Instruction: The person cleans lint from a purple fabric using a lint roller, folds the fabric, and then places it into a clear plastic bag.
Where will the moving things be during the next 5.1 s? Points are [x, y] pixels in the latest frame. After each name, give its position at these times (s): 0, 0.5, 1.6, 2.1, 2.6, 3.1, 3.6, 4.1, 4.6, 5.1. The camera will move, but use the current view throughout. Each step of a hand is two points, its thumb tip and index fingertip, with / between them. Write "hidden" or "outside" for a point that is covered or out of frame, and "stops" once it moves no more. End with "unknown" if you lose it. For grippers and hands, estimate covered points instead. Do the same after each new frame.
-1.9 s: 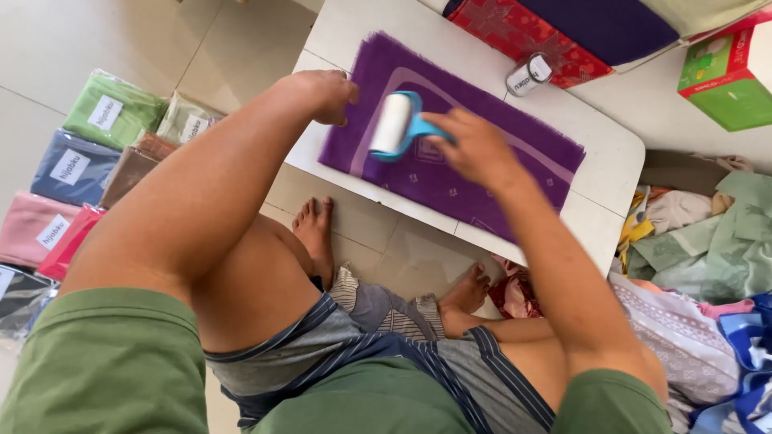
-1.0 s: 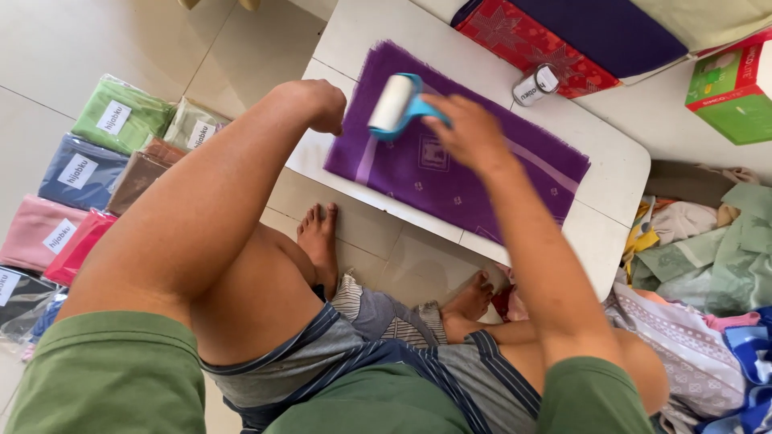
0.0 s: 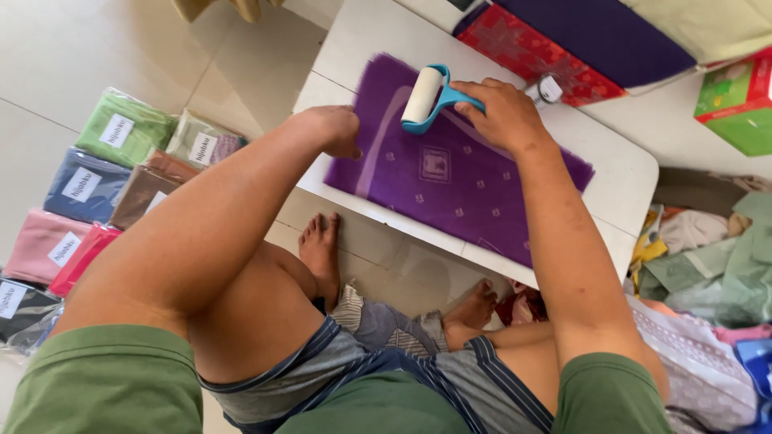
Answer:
blue lint roller: [433, 98] [576, 178] [622, 202] [626, 264] outside outside stops
purple patterned fabric: [456, 163] [456, 163] [456, 163] [456, 163] [456, 163] [456, 163] [462, 161] [472, 151] [492, 151] [513, 217]
left hand: [358, 162]/[343, 142] [359, 166]/[349, 145] [366, 165]/[365, 150] [357, 173]/[354, 159] [342, 189]/[352, 171] [337, 189]/[352, 166] [348, 171]/[353, 165] [351, 143]/[355, 137] [377, 103]/[382, 100] [389, 110]/[395, 103]
right hand: [462, 103]/[451, 87] [589, 184]/[581, 166] [603, 210]/[610, 200] [617, 251]/[613, 246] outside [702, 161]/outside [522, 275]/[535, 254] [566, 234]/[561, 222] [611, 238]/[608, 223] [690, 253]/[681, 248]

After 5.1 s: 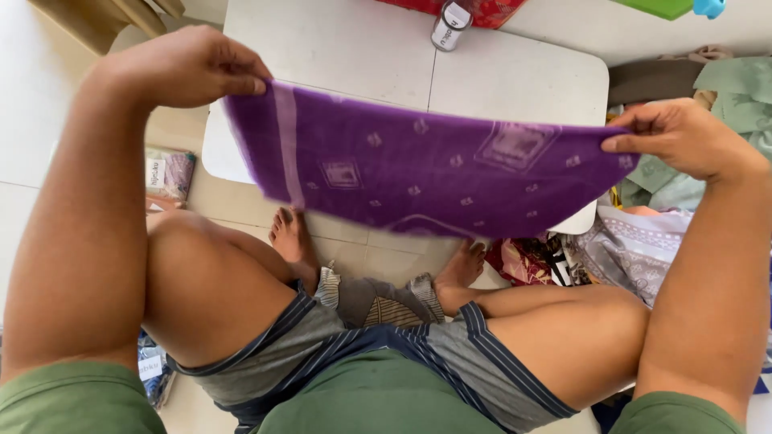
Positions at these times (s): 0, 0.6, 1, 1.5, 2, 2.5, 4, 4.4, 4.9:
blue lint roller: [708, 7] [708, 7] [708, 7] [708, 7] [708, 7] outside [520, 140] [528, 123] [511, 209]
purple patterned fabric: [425, 163] [394, 150] stops
left hand: [253, 92]/[262, 84] [265, 65]/[272, 67] [297, 154]/[327, 84] [271, 176]/[296, 90] [286, 151]/[285, 121] [286, 112]/[278, 74] [284, 143]/[279, 117] stops
right hand: [612, 147]/[604, 145] [539, 117]/[535, 107] [483, 184]/[482, 109] [489, 215]/[481, 131] [651, 17]/outside [676, 56]/[694, 5] [518, 161]/[526, 150] [522, 154]/[535, 128] [518, 205]/[527, 205]

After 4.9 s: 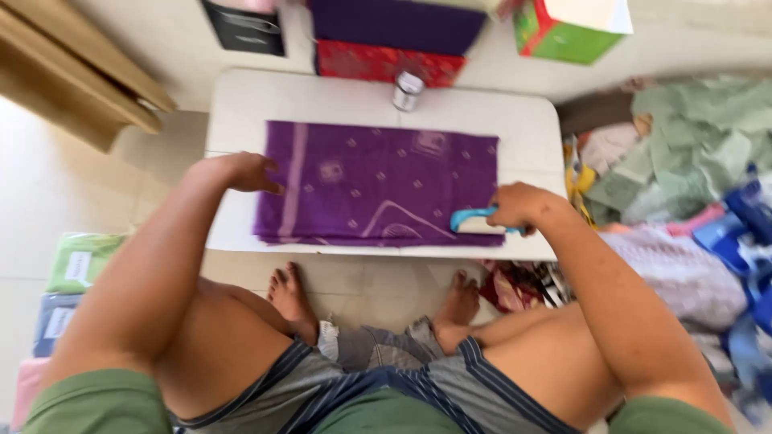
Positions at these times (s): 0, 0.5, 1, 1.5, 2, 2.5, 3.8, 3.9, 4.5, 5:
blue lint roller: [480, 221] [476, 167] [464, 170] [472, 210] [460, 192] [326, 181] [478, 209] [468, 196] [463, 181] [380, 156]
left hand: [279, 193]/[272, 173] [272, 200]/[277, 191] [267, 219]/[281, 215] [269, 217]/[283, 212] [256, 229]/[270, 221] [258, 203]/[262, 188] [266, 201]/[269, 197] [268, 200]/[270, 196] [272, 204]/[271, 193] [272, 192]/[267, 178]
right hand: [491, 221]/[501, 221] [484, 193]/[492, 174] [479, 191]/[483, 177] [492, 209]/[490, 199] [506, 202]/[484, 190] [367, 194]/[344, 176] [505, 216]/[498, 204] [495, 204]/[490, 191] [493, 173]/[478, 163] [422, 162]/[402, 149]

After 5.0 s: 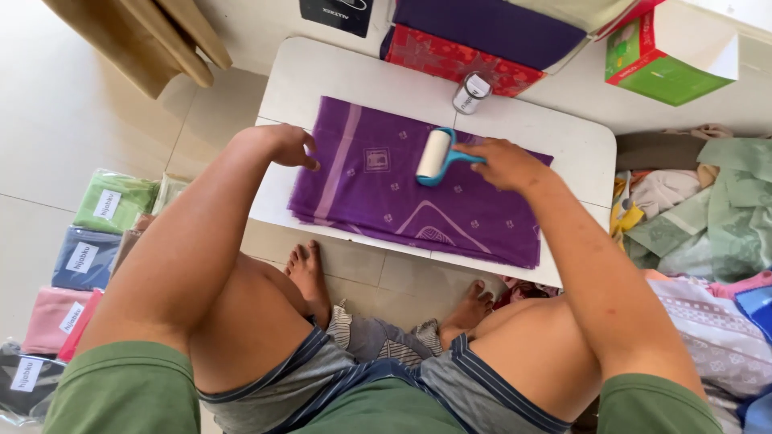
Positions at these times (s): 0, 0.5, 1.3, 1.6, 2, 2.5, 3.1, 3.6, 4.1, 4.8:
blue lint roller: [440, 156] [325, 111] [539, 177] [539, 178] [551, 200] [435, 182] [325, 153] [468, 208] [538, 230] [367, 185]
left hand: [315, 168]/[311, 152] [312, 169]/[318, 156] [311, 180]/[300, 160] [309, 170]/[302, 166] [296, 181]/[296, 171] [270, 111]/[268, 133] [296, 143]/[296, 130] [294, 163]/[303, 161] [277, 206]/[294, 204] [285, 158]/[291, 153]
right hand: [475, 167]/[456, 150] [356, 124]/[335, 103] [580, 190]/[557, 173] [579, 195]/[559, 173] [598, 214]/[570, 195] [473, 191]/[449, 174] [362, 171]/[337, 148] [507, 228]/[483, 203] [589, 246]/[561, 227] [399, 200]/[375, 179]

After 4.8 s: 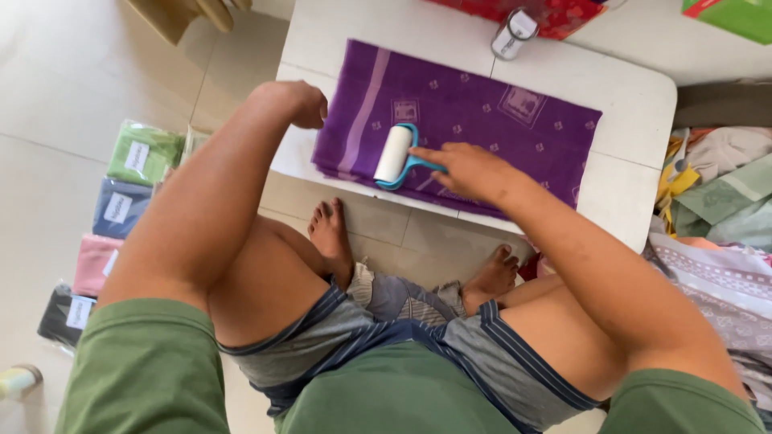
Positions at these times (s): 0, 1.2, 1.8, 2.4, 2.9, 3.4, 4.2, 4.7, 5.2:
blue lint roller: [401, 156] [576, 206] [566, 170] [570, 163] [559, 232] [559, 183] [351, 117] [439, 139] [580, 147]
left hand: [314, 126]/[320, 121] [329, 147]/[335, 151] [331, 148]/[335, 149] [331, 146]/[338, 147] [333, 146]/[336, 141] [323, 159]/[323, 151] [313, 123]/[312, 118] [328, 150]/[336, 136] [325, 158]/[327, 147]
right hand: [434, 172]/[408, 149] [606, 222]/[590, 203] [587, 186]/[597, 173] [598, 173]/[602, 169] [576, 229]/[574, 233] [601, 199]/[577, 177] [388, 132]/[361, 109] [481, 154]/[453, 132] [636, 169]/[609, 143]

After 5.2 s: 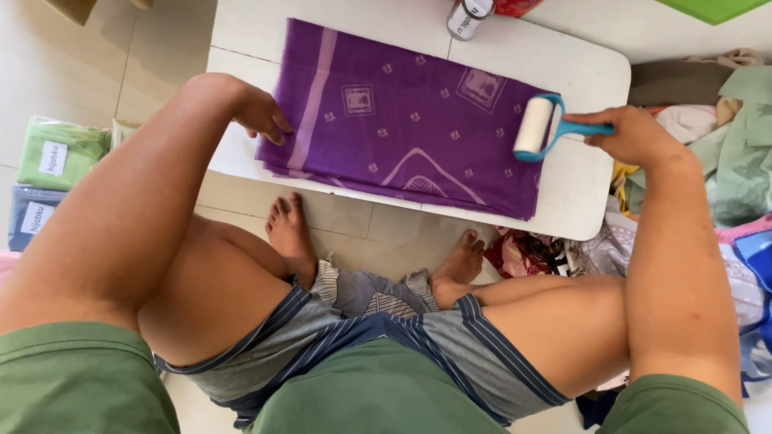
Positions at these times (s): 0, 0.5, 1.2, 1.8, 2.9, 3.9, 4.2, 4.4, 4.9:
blue lint roller: [543, 127] [387, 78] [357, 66] [564, 126] [522, 201] [458, 165] [360, 138] [292, 126] [358, 147]
left hand: [282, 147]/[284, 135] [275, 127]/[276, 116] [279, 143]/[276, 127] [278, 136]/[275, 124] [270, 148]/[272, 146] [269, 135]/[265, 128] [274, 113]/[272, 98] [281, 114]/[279, 99] [292, 143]/[309, 138]
right hand: [596, 146]/[570, 122] [431, 84]/[399, 69] [401, 75]/[370, 56] [603, 142]/[591, 118] [544, 207]/[540, 192] [493, 176]/[471, 165] [394, 148]/[369, 134] [330, 142]/[302, 123] [399, 171]/[375, 147]

